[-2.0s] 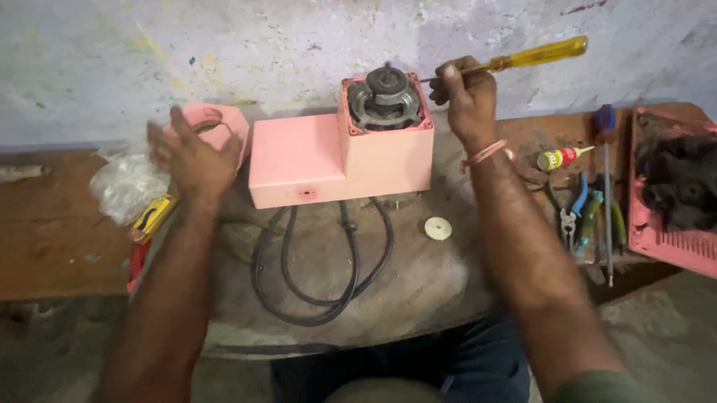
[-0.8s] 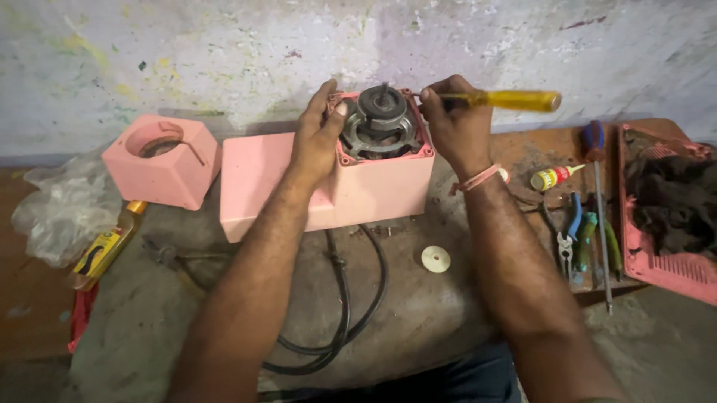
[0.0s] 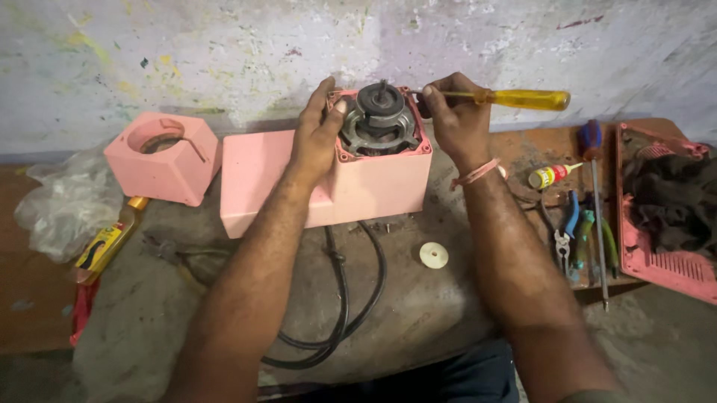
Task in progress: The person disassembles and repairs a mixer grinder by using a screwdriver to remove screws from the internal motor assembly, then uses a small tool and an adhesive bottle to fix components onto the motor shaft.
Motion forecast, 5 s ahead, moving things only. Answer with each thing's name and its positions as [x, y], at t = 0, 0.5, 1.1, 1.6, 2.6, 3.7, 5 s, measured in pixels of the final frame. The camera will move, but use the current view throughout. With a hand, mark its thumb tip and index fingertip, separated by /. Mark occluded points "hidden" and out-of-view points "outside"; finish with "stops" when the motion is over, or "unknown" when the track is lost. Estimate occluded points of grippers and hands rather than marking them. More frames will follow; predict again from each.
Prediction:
yellow-handled screwdriver: [491, 97] [492, 95] [474, 114] [475, 115] [476, 115] [484, 107] [476, 105]
right hand: [427, 88]/[429, 95] [427, 88]/[430, 96] [422, 95]/[429, 93] [422, 94]/[429, 92] [422, 92]/[429, 93] [421, 92]/[425, 95] [412, 84]/[422, 91]

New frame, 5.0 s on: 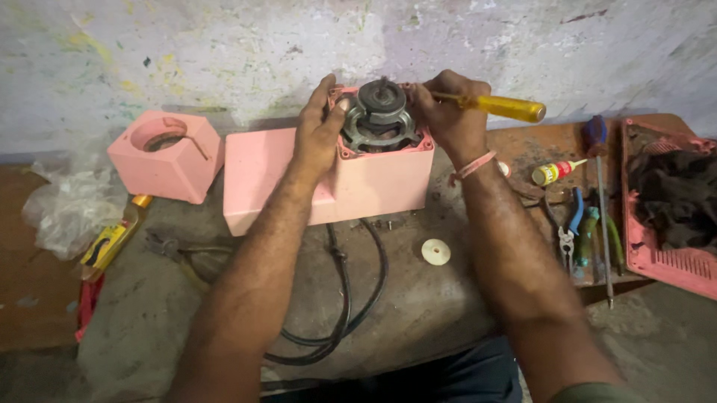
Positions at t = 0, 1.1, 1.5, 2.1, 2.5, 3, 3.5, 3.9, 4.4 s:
yellow-handled screwdriver: [478, 103] [475, 97] [496, 93] [497, 93] [507, 101] [499, 109] [499, 102] [493, 94] [490, 101]
right hand: [414, 82]/[424, 90] [427, 78]/[432, 83] [436, 73]/[439, 79] [431, 78]/[436, 86] [436, 91]/[438, 92] [432, 95]/[434, 100] [431, 89]/[433, 95] [423, 87]/[426, 92] [425, 90]/[428, 94]

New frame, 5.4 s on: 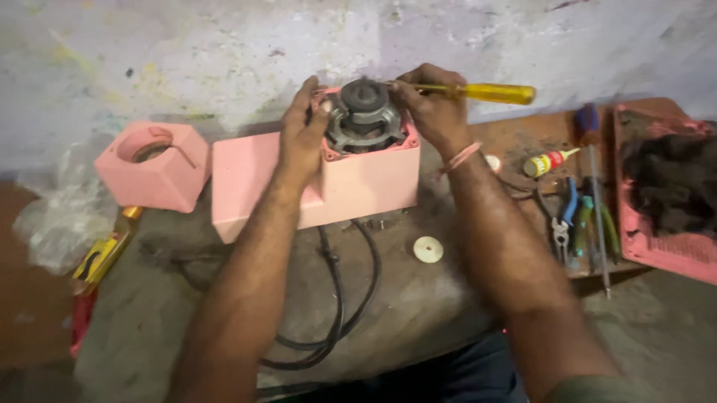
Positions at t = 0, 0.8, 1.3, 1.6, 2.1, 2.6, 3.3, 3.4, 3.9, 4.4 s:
yellow-handled screwdriver: [464, 90] [466, 103] [472, 95] [487, 88] [471, 101] [488, 103] [464, 103] [464, 103] [453, 102] [482, 81]
right hand: [397, 85]/[403, 89] [410, 79]/[416, 86] [408, 85]/[412, 85] [420, 89]/[422, 91] [414, 88]/[416, 93] [414, 94]/[416, 102] [406, 82]/[414, 89] [407, 81]/[413, 86] [397, 81]/[407, 86] [414, 76]/[415, 80]

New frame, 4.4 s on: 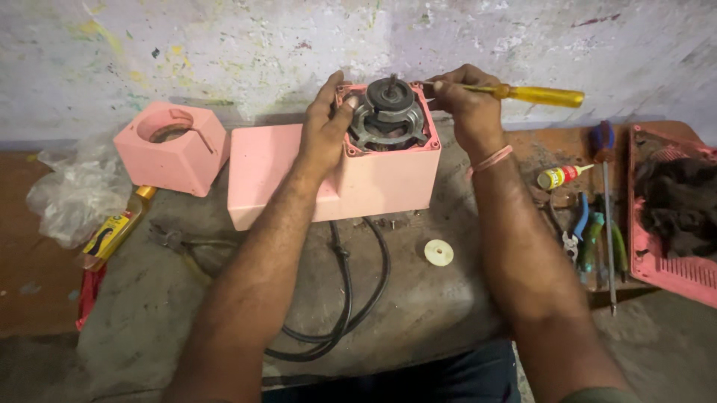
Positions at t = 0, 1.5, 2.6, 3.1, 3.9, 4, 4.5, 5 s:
yellow-handled screwdriver: [506, 92] [503, 154] [459, 157] [419, 146] [426, 148] [408, 149] [410, 143] [457, 95]
left hand: [350, 104]/[341, 75] [273, 94]/[255, 67] [345, 109]/[342, 82] [348, 109]/[344, 81] [344, 110]/[341, 81] [345, 112]/[343, 83] [345, 112]/[341, 84] [341, 108]/[337, 80]
right hand: [439, 82]/[439, 86] [430, 131]/[434, 123] [382, 144]/[375, 139] [358, 145]/[362, 136] [366, 159]/[359, 148] [360, 150]/[361, 137] [360, 154]/[361, 144] [386, 151]/[386, 144]

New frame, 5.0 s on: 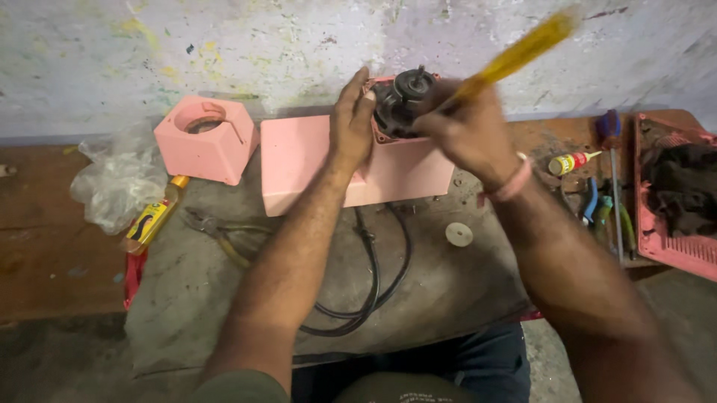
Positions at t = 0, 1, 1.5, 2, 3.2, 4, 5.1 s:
yellow-handled screwdriver: [488, 74] [317, 74] hidden hidden [333, 81] [337, 80] [341, 82]
left hand: [368, 93]/[363, 66] [327, 82]/[321, 71] unknown
right hand: [418, 131]/[418, 124] [394, 234]/[406, 220] [430, 284]/[440, 265] [431, 261]/[441, 239] [439, 85]/[433, 66] [441, 86]/[432, 72] [444, 82]/[436, 61]

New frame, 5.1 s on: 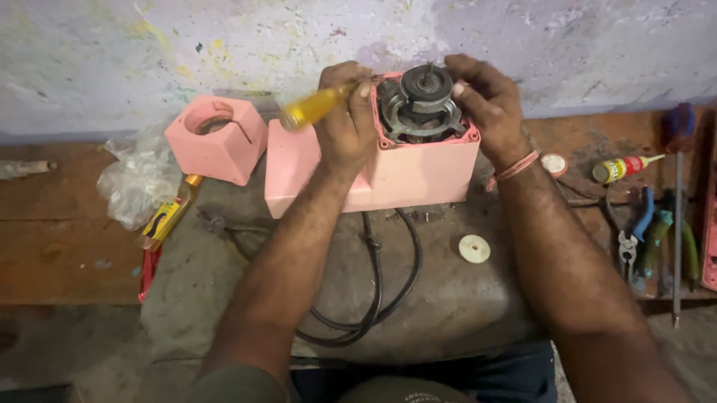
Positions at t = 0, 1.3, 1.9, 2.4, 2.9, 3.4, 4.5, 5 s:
yellow-handled screwdriver: [334, 96] [578, 111] [575, 118] [567, 115] [487, 142] [500, 129] [515, 115] [515, 112]
black rubber ring: [427, 84] [428, 86] [380, 5] [343, 91] [317, 152] stops
left hand: [359, 80]/[363, 73] [447, 108]/[418, 55] [418, 15]/outside [364, 122]/[330, 75] [433, 118]/[418, 56] [437, 118]/[420, 59] stops
right hand: [457, 90]/[449, 66] [490, 83]/[507, 84] [497, 87]/[501, 84] [496, 88]/[500, 78] [451, 94]/[459, 91] [446, 87]/[454, 89] [449, 79]/[459, 77] [454, 76]/[464, 77]

